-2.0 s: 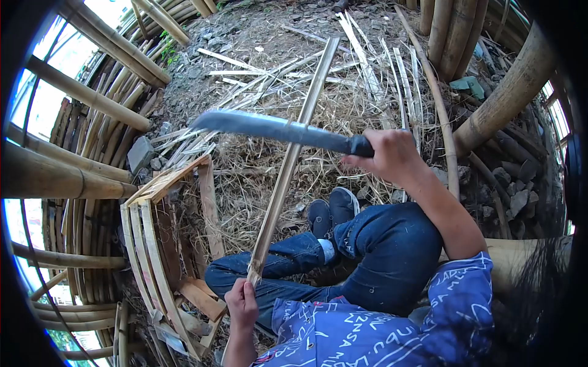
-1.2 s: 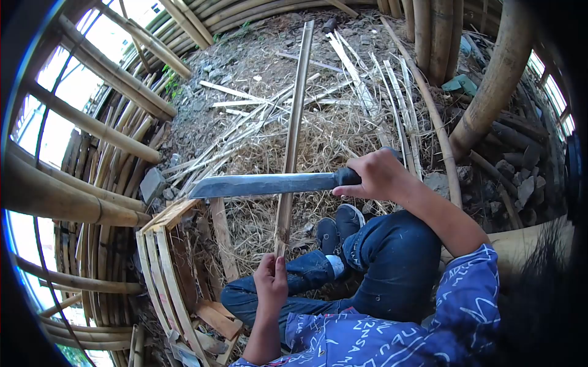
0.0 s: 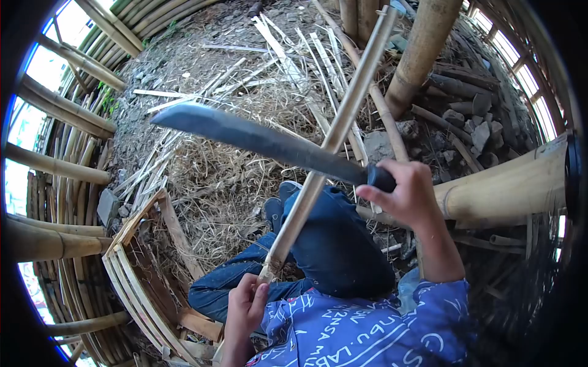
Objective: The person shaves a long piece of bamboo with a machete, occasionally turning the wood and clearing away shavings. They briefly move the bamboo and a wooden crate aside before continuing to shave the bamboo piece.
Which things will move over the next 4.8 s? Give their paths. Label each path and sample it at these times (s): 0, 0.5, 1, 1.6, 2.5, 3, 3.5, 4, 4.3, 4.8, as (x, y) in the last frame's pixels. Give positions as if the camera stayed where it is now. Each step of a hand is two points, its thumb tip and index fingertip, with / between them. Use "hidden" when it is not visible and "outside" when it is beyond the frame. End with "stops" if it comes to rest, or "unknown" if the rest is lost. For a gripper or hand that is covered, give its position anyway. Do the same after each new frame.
machete with dark handle: (285, 149) (290, 197) (323, 112) (301, 199) (350, 26) (338, 51) (323, 82) (324, 53) (353, 30) (319, 28)
long split bamboo strip: (317, 179) (344, 195) (337, 188) (335, 179) (332, 177) (333, 177) (327, 179) (327, 179) (327, 178) (300, 176)
left hand: (265, 283)/(264, 286) (274, 300)/(272, 307) (289, 309)/(287, 319) (295, 310)/(296, 324) (291, 316)/(295, 328) (287, 313)/(292, 326) (289, 310)/(289, 328) (290, 311)/(287, 330) (291, 312)/(289, 329) (284, 313)/(286, 328)
right hand: (354, 191)/(383, 179) (354, 232)/(382, 209) (386, 167)/(402, 154) (365, 223)/(393, 202) (388, 67)/(402, 77) (388, 95)/(393, 121) (376, 174)/(372, 166) (377, 112)/(387, 114) (379, 78)/(387, 90) (354, 62)/(370, 74)

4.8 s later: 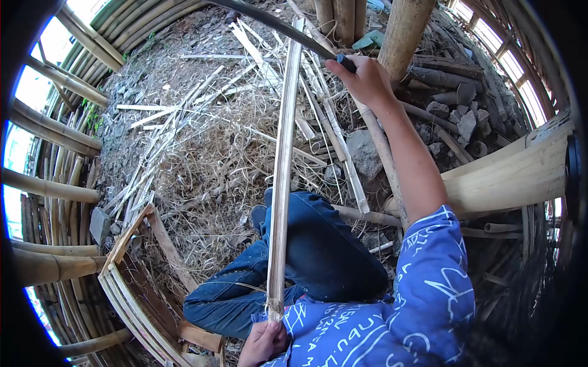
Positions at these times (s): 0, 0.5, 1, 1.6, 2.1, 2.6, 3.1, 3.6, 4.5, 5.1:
machete with dark handle: (287, 30) (314, 28) (318, 101) (280, 112) (270, 93) (310, 16) (251, 225) (252, 216) (251, 168) (251, 183)
long split bamboo strip: (281, 183) (285, 181) (305, 166) (305, 175) (304, 181) (300, 184) (297, 188) (297, 185) (297, 190) (290, 196)
left hand: (277, 322)/(280, 336) (267, 318)/(276, 332) (269, 316)/(280, 326) (272, 323)/(278, 312) (273, 324)/(280, 316) unknown
right hand: (324, 62)/(344, 73) (345, 61)/(357, 79) (362, 163)/(371, 171) (345, 139)/(381, 128) (334, 118)/(371, 111) (356, 54)/(379, 67) (318, 240)/(355, 212) (314, 236)/(361, 208) (320, 189)/(360, 164) (322, 205)/(358, 187)

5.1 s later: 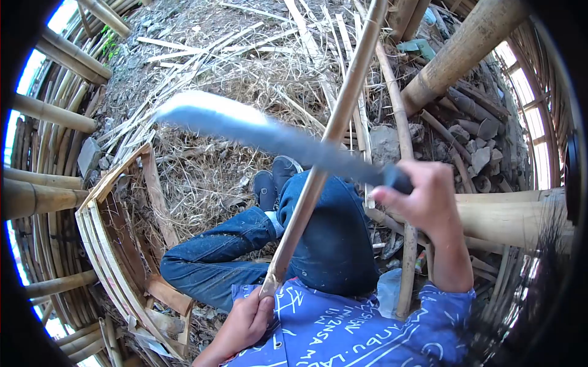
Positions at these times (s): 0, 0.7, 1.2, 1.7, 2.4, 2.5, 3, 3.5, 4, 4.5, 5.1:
machete with dark handle: (294, 144) (304, 148) (360, 36) (285, 207) (299, 149) (298, 148) (364, 45) (291, 184) (310, 103) (314, 94) (286, 191)
long split bamboo strip: (320, 170) (313, 177) (312, 170) (319, 177) (328, 182) (326, 183) (323, 178) (311, 171) (309, 178) (302, 178) (317, 176)
left hand: (269, 297)/(270, 300) (276, 295)/(275, 307) (266, 305)/(266, 315) (274, 296)/(272, 303) (286, 300)/(283, 308) (285, 299)/(282, 309) (277, 302)/(276, 312) (275, 294)/(274, 312) (274, 297)/(273, 314) (270, 297)/(270, 312) (283, 297)/(280, 310)
right hand: (372, 190)/(402, 182) (369, 186)/(407, 173) (402, 89)/(421, 109) (351, 235)/(394, 217) (371, 188)/(403, 173) (370, 186)/(403, 170) (405, 108)/(417, 123) (368, 215)/(403, 200) (381, 163)/(402, 158) (383, 150)/(404, 155) (357, 217)/(397, 196)

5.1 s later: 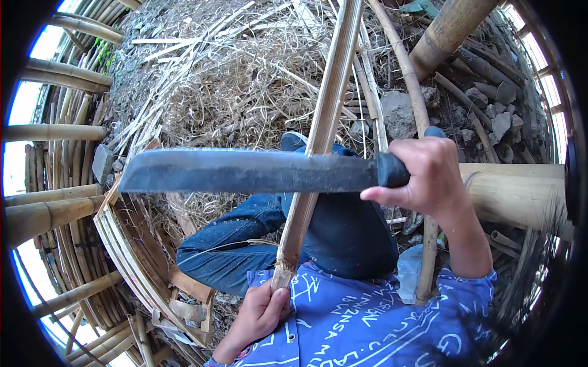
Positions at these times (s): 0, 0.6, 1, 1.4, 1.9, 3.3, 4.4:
machete with dark handle: (276, 172) (277, 110) (272, 100) (278, 69) (321, 2) outside (249, 168)
long split bamboo strip: (317, 151) (305, 158) (301, 159) (299, 159) (296, 160) (310, 138) (333, 134)
right hand: (359, 197)/(408, 170) (365, 142)/(404, 121) (360, 129)/(398, 109) (361, 110)/(396, 96) (371, 35)/(397, 38) (422, 163)/(401, 159) (349, 214)/(390, 179)

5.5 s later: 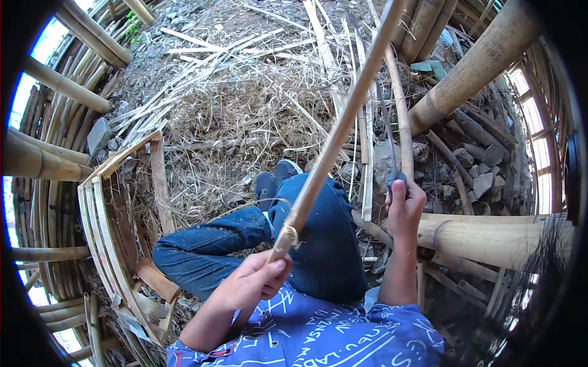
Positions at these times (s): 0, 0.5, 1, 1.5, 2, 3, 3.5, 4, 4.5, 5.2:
machete with dark handle: (390, 138) (433, 106) (273, 154) (267, 176) (269, 175) (283, 118) (291, 108) (298, 98) (297, 90) (280, 119)
long split bamboo strip: (326, 161) (322, 144) (326, 152) (326, 154) (327, 150) (310, 157) (317, 140) (314, 136) (310, 134) (312, 148)
left hand: (281, 259)/(281, 271) (280, 244)/(282, 259) (286, 249)/(288, 251) (283, 252)/(286, 255) (281, 258)/(282, 259) (275, 255)/(279, 262) (278, 255)/(280, 262) (271, 268)/(273, 273) (265, 272)/(270, 272) (258, 291)/(266, 272)
right hand: (394, 176)/(389, 189) (417, 208)/(387, 208) (341, 243)/(362, 216) (348, 213)/(380, 193) (348, 219)/(379, 196) (349, 174)/(377, 161) (352, 160)/(381, 150) (357, 147)/(382, 140) (355, 147)/(381, 141) (353, 153)/(383, 140)

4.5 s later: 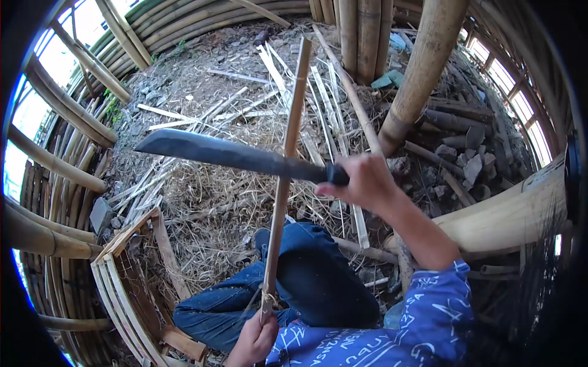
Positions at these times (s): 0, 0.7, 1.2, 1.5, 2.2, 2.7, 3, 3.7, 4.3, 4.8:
machete with dark handle: (255, 161) (248, 189) (260, 148) (256, 138) (270, 84) (263, 77) (256, 102) (253, 108) (279, 49) (264, 63)
long split bamboo strip: (282, 191) (286, 203) (285, 199) (287, 197) (287, 200) (291, 200) (289, 202) (286, 203) (287, 201) (304, 191)
left hand: (272, 316)/(276, 315) (269, 332)/(272, 315) (271, 333)/(275, 315) (271, 332)/(270, 307) (269, 336)/(270, 313) (268, 338)/(272, 315) (269, 341)/(271, 317) (268, 337)/(271, 318) (269, 342)/(270, 320) (278, 319)/(274, 313)
right hand: (315, 196)/(343, 180) (313, 203)/(343, 179) (317, 175)/(345, 163) (311, 173)/(342, 163) (312, 114)/(344, 121) (310, 111)/(344, 115) (308, 124)/(343, 124) (307, 113)/(342, 115) (315, 74)/(344, 85) (309, 93)/(338, 103)

